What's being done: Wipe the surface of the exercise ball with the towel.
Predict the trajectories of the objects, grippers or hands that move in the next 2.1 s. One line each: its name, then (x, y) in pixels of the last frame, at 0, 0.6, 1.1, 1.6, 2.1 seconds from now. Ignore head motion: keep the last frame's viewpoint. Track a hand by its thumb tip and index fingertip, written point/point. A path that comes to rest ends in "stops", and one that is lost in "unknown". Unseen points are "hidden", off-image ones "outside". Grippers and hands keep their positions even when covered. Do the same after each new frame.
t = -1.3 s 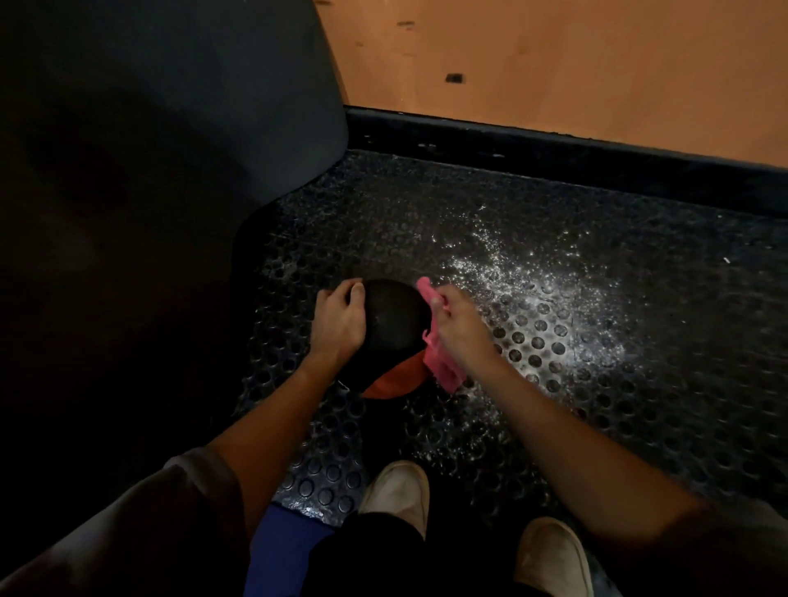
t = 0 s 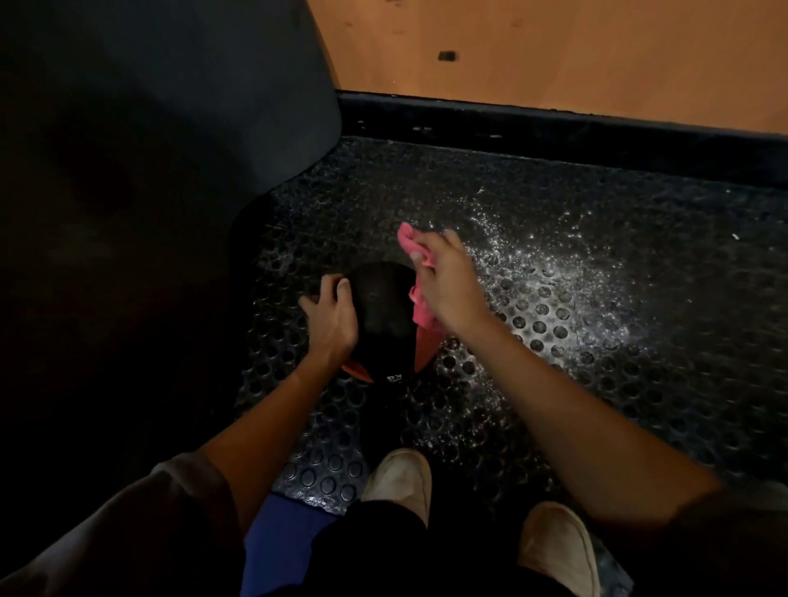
black and orange exercise ball: (385, 322) (391, 322) (406, 330) stops
pink towel: (422, 281) (422, 288) (461, 317) (458, 330) (497, 353)
left hand: (335, 282)/(340, 279) (361, 278)/(364, 266) (377, 287)/(381, 274) (369, 282)/(375, 269) (371, 283)/(374, 268)
right hand: (415, 248)/(410, 232) (413, 264)/(405, 247) (440, 268)/(433, 271) (456, 301)/(449, 294) (484, 333)/(485, 293)

